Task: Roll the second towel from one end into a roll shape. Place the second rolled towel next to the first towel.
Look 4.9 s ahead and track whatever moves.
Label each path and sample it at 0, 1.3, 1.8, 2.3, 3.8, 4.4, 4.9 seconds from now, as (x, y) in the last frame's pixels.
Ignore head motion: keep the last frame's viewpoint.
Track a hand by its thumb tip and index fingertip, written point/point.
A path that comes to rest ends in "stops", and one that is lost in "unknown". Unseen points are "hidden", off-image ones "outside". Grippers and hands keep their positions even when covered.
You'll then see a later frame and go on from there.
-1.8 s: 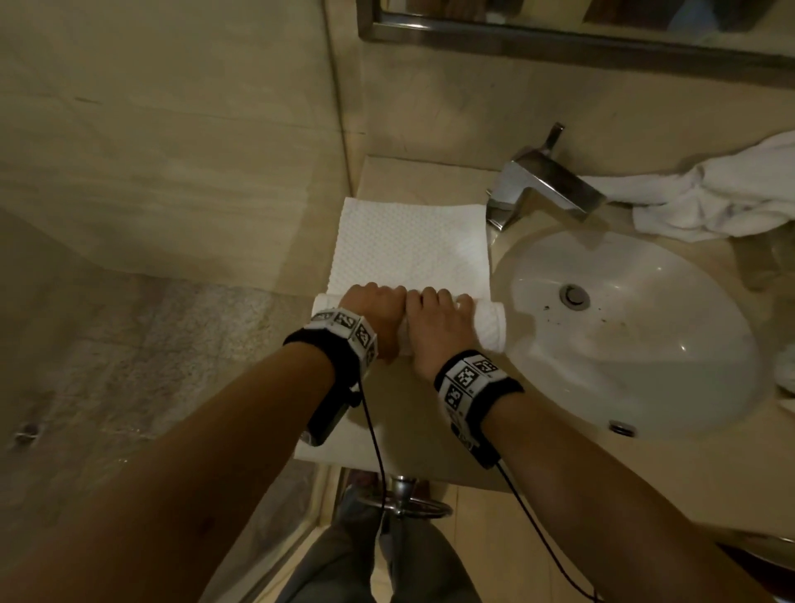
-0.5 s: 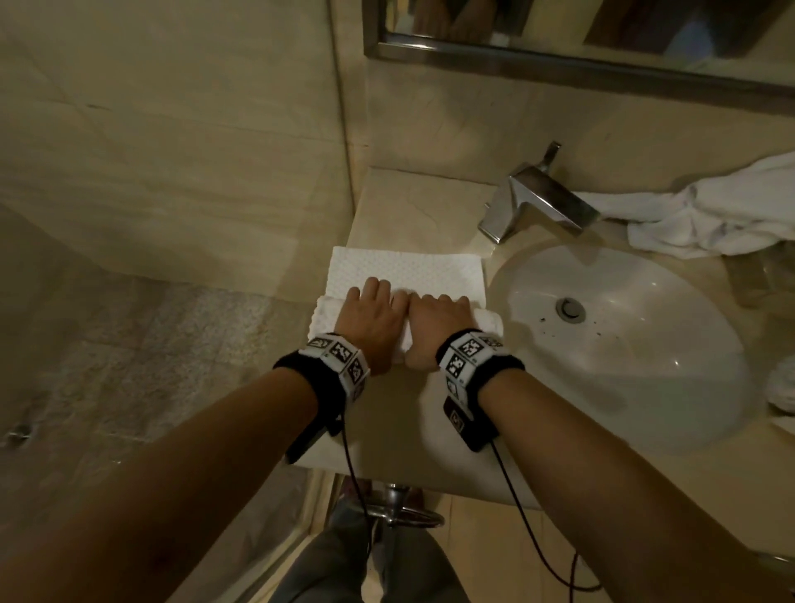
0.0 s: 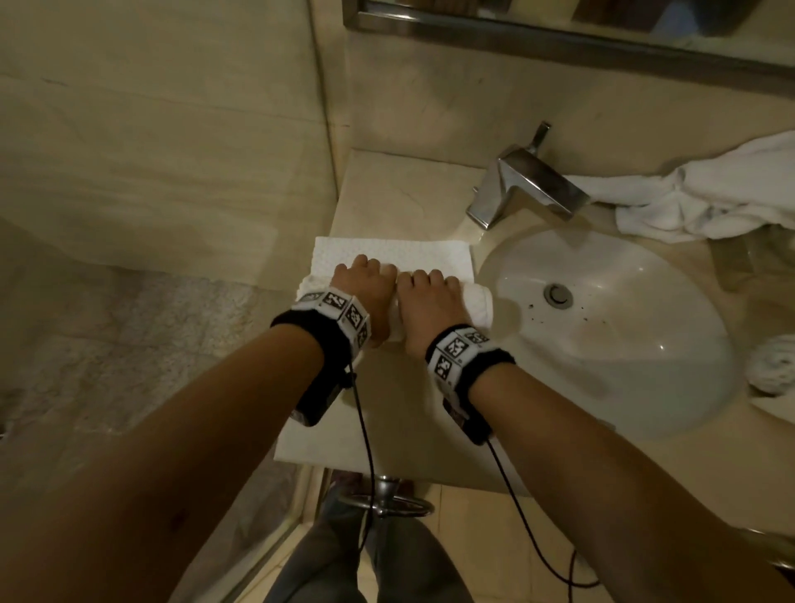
white textured towel: (395, 292) (395, 317) (392, 312) (382, 301) (467, 291) outside outside
left hand: (379, 330)/(386, 280) (398, 361)/(374, 311) (379, 345)/(380, 294) (365, 275)/(344, 273) (413, 256)/(406, 272) (755, 291)/(742, 305) outside
right hand: (410, 328)/(401, 277) (398, 366)/(412, 314) (398, 351)/(394, 284) (397, 338)/(397, 278) (510, 268)/(507, 288) outside outside

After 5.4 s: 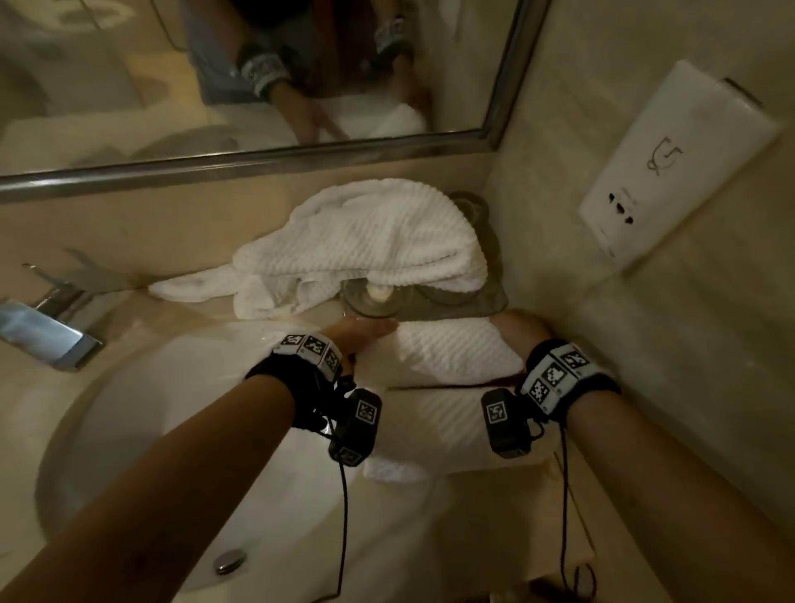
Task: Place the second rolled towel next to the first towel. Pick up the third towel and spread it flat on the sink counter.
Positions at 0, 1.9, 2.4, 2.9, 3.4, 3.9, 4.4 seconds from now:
white textured towel: (441, 351) hidden (425, 353) stops
white textured towel: (360, 242) (117, 273) outside outside outside outside outside
left hand: (404, 322)/(391, 326) outside/(13, 305) unknown
right hand: (496, 312)/(495, 327) (131, 260)/(105, 298) outside outside unknown

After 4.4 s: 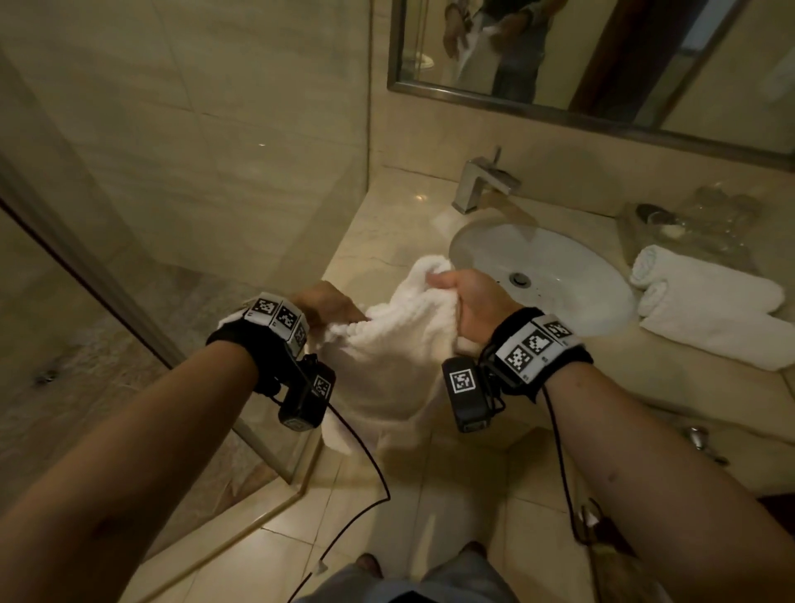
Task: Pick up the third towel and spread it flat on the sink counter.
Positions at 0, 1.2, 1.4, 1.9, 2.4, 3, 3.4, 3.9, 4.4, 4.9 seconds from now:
white textured towel: (391, 361) (378, 347) (377, 330) (391, 264) (390, 257) (384, 278) (381, 302) (388, 332) (392, 291) (395, 249)
left hand: (370, 321)/(350, 322) (306, 273)/(304, 275) (302, 249)/(304, 248) (340, 149)/(345, 151) (346, 167)/(333, 160) (359, 224)/(348, 221) (327, 251)/(321, 241) (342, 260)/(324, 261) (341, 203)/(336, 200) (365, 143)/(366, 141)
right hand: (428, 281)/(418, 294) (444, 268)/(448, 283) (459, 255)/(464, 271) (485, 204)/(473, 217) (461, 179)/(458, 195) (452, 218)/(450, 238) (457, 247)/(464, 273) (477, 272)/(487, 307) (467, 225)/(460, 246) (461, 177)/(459, 188)

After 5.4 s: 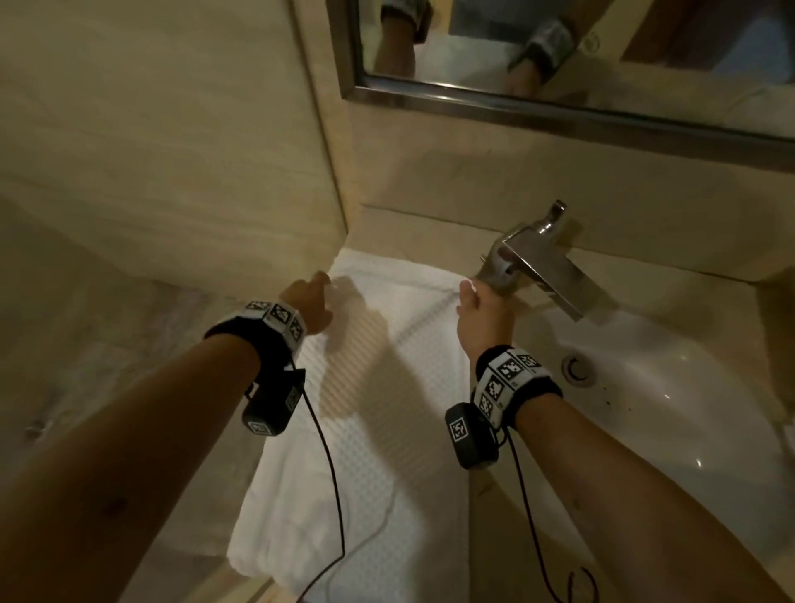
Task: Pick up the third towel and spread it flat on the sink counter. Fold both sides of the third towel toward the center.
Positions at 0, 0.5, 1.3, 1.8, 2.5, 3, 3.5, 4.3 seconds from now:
white textured towel: (379, 429) (377, 404) (378, 381) (394, 351) (382, 347) (383, 345) (380, 348) (379, 398)
left hand: (333, 314)/(322, 282) (350, 264)/(329, 250) (340, 238)/(335, 245) (364, 224)/(361, 220) (353, 226)/(342, 235) (355, 223)/(349, 203) (373, 226)/(350, 209) (412, 364)/(387, 283)
right hand: (461, 280)/(456, 283) (447, 290)/(456, 271) (458, 252)/(451, 255) (447, 259)/(473, 234) (355, 264)/(366, 232) (359, 256)/(367, 227) (358, 265)/(368, 226) (442, 321)/(439, 287)

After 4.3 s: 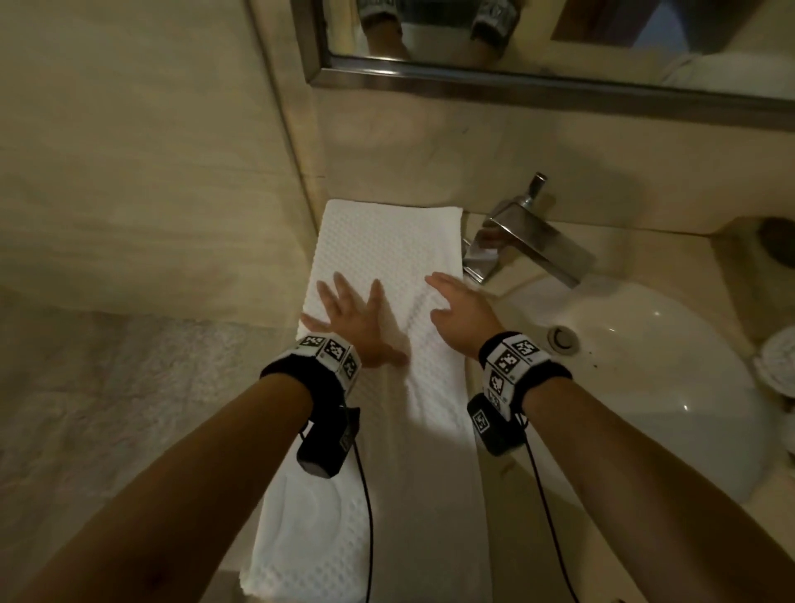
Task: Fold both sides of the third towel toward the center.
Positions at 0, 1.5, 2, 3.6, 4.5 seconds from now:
white textured towel: (383, 398) (371, 328) (365, 343) (389, 355) (386, 335)
left hand: (411, 357)/(372, 278) (356, 218)/(347, 207) (328, 245)/(314, 232) (381, 212)/(396, 209) (347, 202)/(366, 183)
right hand: (436, 309)/(427, 275) (350, 242)/(346, 207) (342, 244)/(341, 208) (415, 218)/(409, 209) (440, 223)/(447, 210)

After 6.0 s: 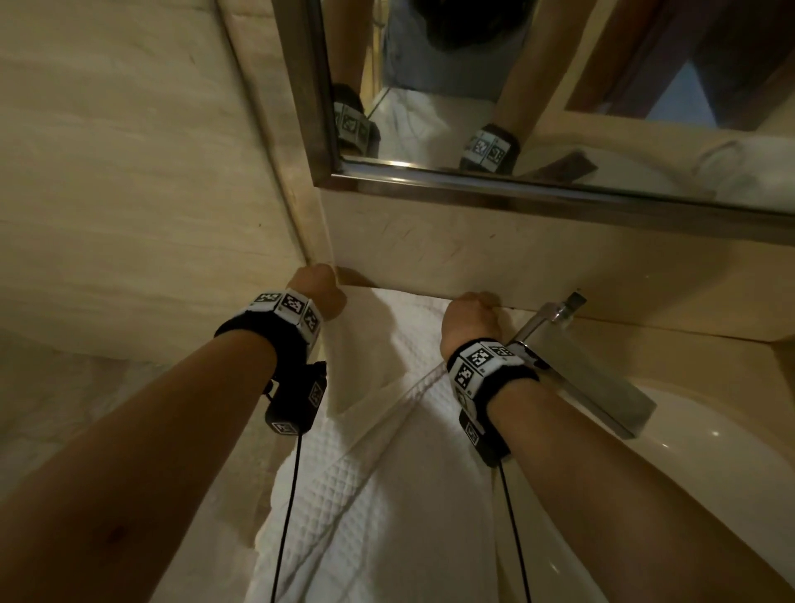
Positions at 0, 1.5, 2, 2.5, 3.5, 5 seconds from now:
white textured towel: (388, 448) (389, 446) (389, 441) (387, 450) (371, 540) outside
left hand: (335, 285)/(341, 277) (329, 281)/(321, 279) (327, 275)/(311, 248) (350, 303)/(333, 287) (323, 530)/(293, 491) outside
right hand: (459, 309)/(483, 296) (464, 305)/(462, 307) (469, 299)/(467, 302) (438, 320)/(453, 287) (372, 437)/(382, 374) outside/(403, 578)

